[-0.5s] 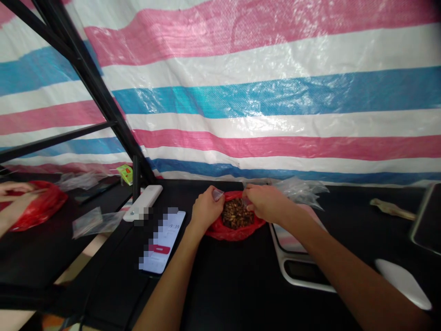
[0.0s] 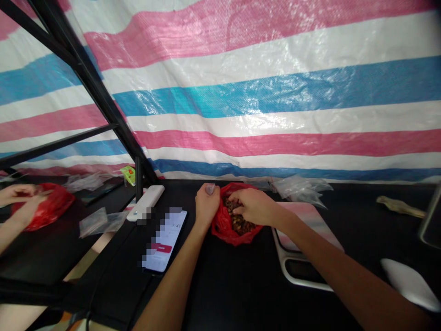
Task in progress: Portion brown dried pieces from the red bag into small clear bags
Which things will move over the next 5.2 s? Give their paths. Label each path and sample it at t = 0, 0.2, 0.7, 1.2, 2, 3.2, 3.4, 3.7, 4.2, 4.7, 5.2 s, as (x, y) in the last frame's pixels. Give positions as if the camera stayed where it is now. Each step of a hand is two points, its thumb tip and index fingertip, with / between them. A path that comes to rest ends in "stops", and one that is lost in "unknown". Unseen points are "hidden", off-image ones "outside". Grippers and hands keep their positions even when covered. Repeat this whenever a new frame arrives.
small clear plastic scoop cup: (232, 205) (236, 200) (245, 185) (239, 190) (238, 190) (253, 203) (247, 204) (239, 205) (233, 202) (240, 184) (232, 189)
small clear zip bag: (209, 190) (211, 185) (230, 194) (230, 195) (232, 196) (217, 193) (216, 192) (216, 192) (215, 189) (227, 190) (226, 195)
left hand: (216, 187)/(217, 190) (219, 182)/(208, 173) (231, 198)/(234, 187) (241, 198)/(239, 191) (246, 198)/(241, 187) (218, 197)/(218, 197) (220, 196)/(219, 197) (222, 193)/(220, 195) (223, 186)/(216, 184) (236, 194)/(231, 184) (238, 195)/(232, 183)
right hand: (235, 211)/(229, 206) (238, 207)/(232, 201) (244, 194)/(236, 186) (241, 196)/(233, 195) (241, 191)/(234, 191) (260, 209)/(251, 202) (252, 207)/(244, 200) (244, 208)/(239, 202) (237, 206)/(232, 201) (243, 189)/(235, 184) (237, 193)/(227, 188)

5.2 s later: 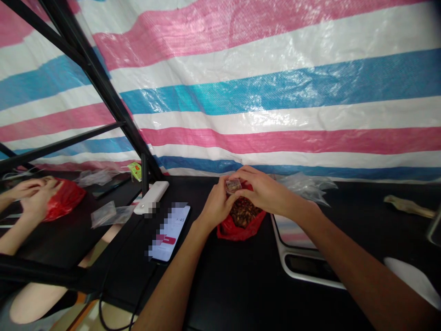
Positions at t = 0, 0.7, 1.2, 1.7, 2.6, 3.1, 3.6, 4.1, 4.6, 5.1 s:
small clear plastic scoop cup: (234, 185) (236, 185) (234, 181) (235, 178) (246, 194) (239, 199) (239, 198) (238, 203) (245, 183) (235, 183)
small clear zip bag: (228, 191) (229, 192) (228, 189) (228, 187) (220, 188) (217, 186) (215, 184) (217, 184) (220, 186) (226, 189)
left hand: (240, 192)/(234, 179) (241, 193)/(236, 180) (243, 188)/(239, 179) (245, 190)/(235, 180) (229, 192)/(222, 189) (230, 192)/(225, 184) (232, 188)/(227, 186) (230, 187)/(225, 182) (229, 186)/(228, 183) (241, 190)/(236, 185)
right hand: (239, 190)/(229, 184) (240, 186)/(230, 182) (240, 183)/(229, 176) (247, 182)/(230, 175) (254, 199)/(238, 194) (249, 203)/(235, 198) (246, 204)/(237, 198) (244, 207)/(235, 202) (246, 191)/(240, 184) (243, 185)/(228, 181)

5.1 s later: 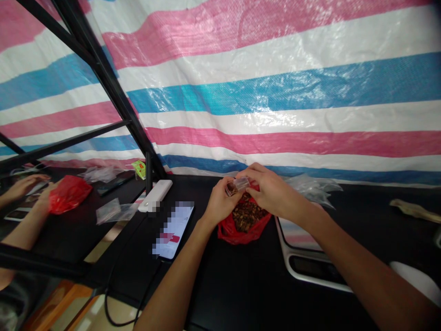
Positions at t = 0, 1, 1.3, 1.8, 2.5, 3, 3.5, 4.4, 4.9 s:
small clear plastic scoop cup: (240, 184) (250, 206) (239, 210) (246, 191) (246, 184) (245, 207) stops
small clear zip bag: (231, 189) (219, 184) (219, 191) (223, 187) (226, 188) (231, 189) (246, 189) (315, 228) (315, 228)
left hand: (245, 191)/(240, 186) (228, 184)/(224, 183) (226, 195)/(224, 195) (231, 185)/(228, 185) (234, 189)/(230, 182) (240, 191)/(234, 177) (256, 200)/(249, 181) (215, 177)/(221, 183) (223, 180)/(225, 186)
right hand: (248, 186)/(233, 181) (259, 208)/(250, 205) (244, 215)/(241, 210) (251, 196)/(246, 188) (248, 190)/(244, 181) (241, 188)/(235, 189) (258, 176)/(255, 178) (323, 189)/(312, 188) (315, 193)/(309, 192)

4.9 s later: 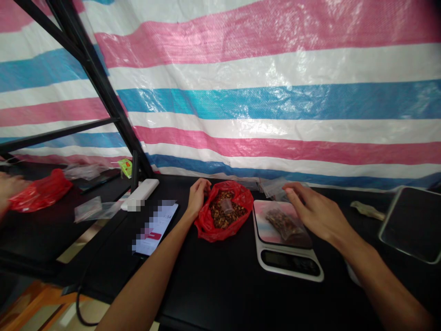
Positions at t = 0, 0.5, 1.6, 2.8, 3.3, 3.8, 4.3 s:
small clear zip bag: (285, 223) (272, 212) (244, 205) (281, 216) (281, 216) (278, 212) (264, 213)
left hand: (208, 179)/(210, 186) (209, 180)/(211, 186) (207, 180)/(210, 185) (204, 178)/(210, 184) (202, 178)/(207, 184) (198, 175)/(203, 182) (261, 215)/(260, 204)
right hand: (286, 192)/(283, 192) (267, 213)/(268, 199) (243, 206)/(237, 193) (299, 199)/(292, 181) (304, 210)/(285, 183) (274, 216)/(271, 191) (255, 214)/(260, 185)

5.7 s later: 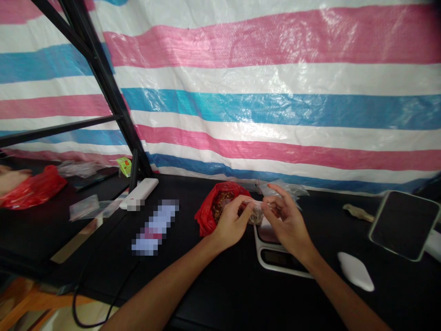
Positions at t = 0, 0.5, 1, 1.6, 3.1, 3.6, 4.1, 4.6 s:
small clear zip bag: (256, 213) (257, 215) (257, 213) (253, 213) (320, 243) (317, 228) (273, 232) (239, 214)
small clear zip bag: hidden hidden hidden hidden hidden (298, 191) (292, 195) (269, 194)
left hand: (254, 204)/(257, 205) (257, 206)/(256, 206) (256, 207)/(253, 212) (253, 203)/(249, 207) (241, 198)/(246, 211) (252, 204)/(254, 212) (280, 233)/(282, 219) (202, 184)/(199, 183)
right hand: (262, 205)/(267, 185) (260, 207)/(266, 188) (259, 209)/(264, 194) (260, 208)/(263, 194) (293, 206)/(297, 202) (308, 193)/(310, 192) (299, 197)/(302, 198) (283, 197)/(285, 191)

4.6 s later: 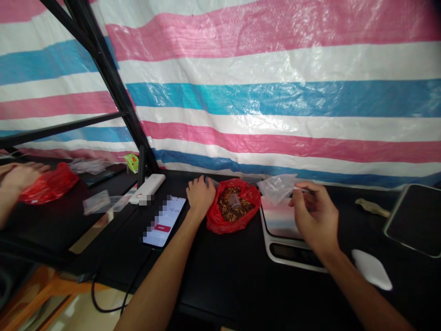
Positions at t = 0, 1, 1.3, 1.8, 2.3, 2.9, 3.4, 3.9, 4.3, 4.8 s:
small clear plastic scoop cup: (234, 200) (234, 200) (234, 200) (234, 200) (234, 200) (234, 200) (239, 195) (230, 202) (233, 196) (233, 183)
small clear zip bag: (247, 207) (207, 188) (207, 188) (207, 188) (207, 188) hidden hidden hidden hidden hidden
small clear zip bag: (278, 188) (253, 194) (254, 192) (254, 193) (252, 197) (206, 176) (209, 179) (212, 183) (211, 182) (221, 186)
left hand: (209, 179)/(205, 178) (265, 198)/(246, 174) (258, 189)/(254, 183) (252, 186)/(260, 184) (249, 182)/(259, 187) (214, 170)/(208, 179) unknown
right hand: (293, 191)/(295, 185) (270, 203)/(267, 196) (267, 204)/(269, 200) (272, 202)/(271, 203) (267, 205)/(266, 205) (251, 201)/(248, 200) (244, 200)/(236, 196) (231, 207)/(226, 202) (232, 203)/(226, 194) (235, 190)/(228, 179)

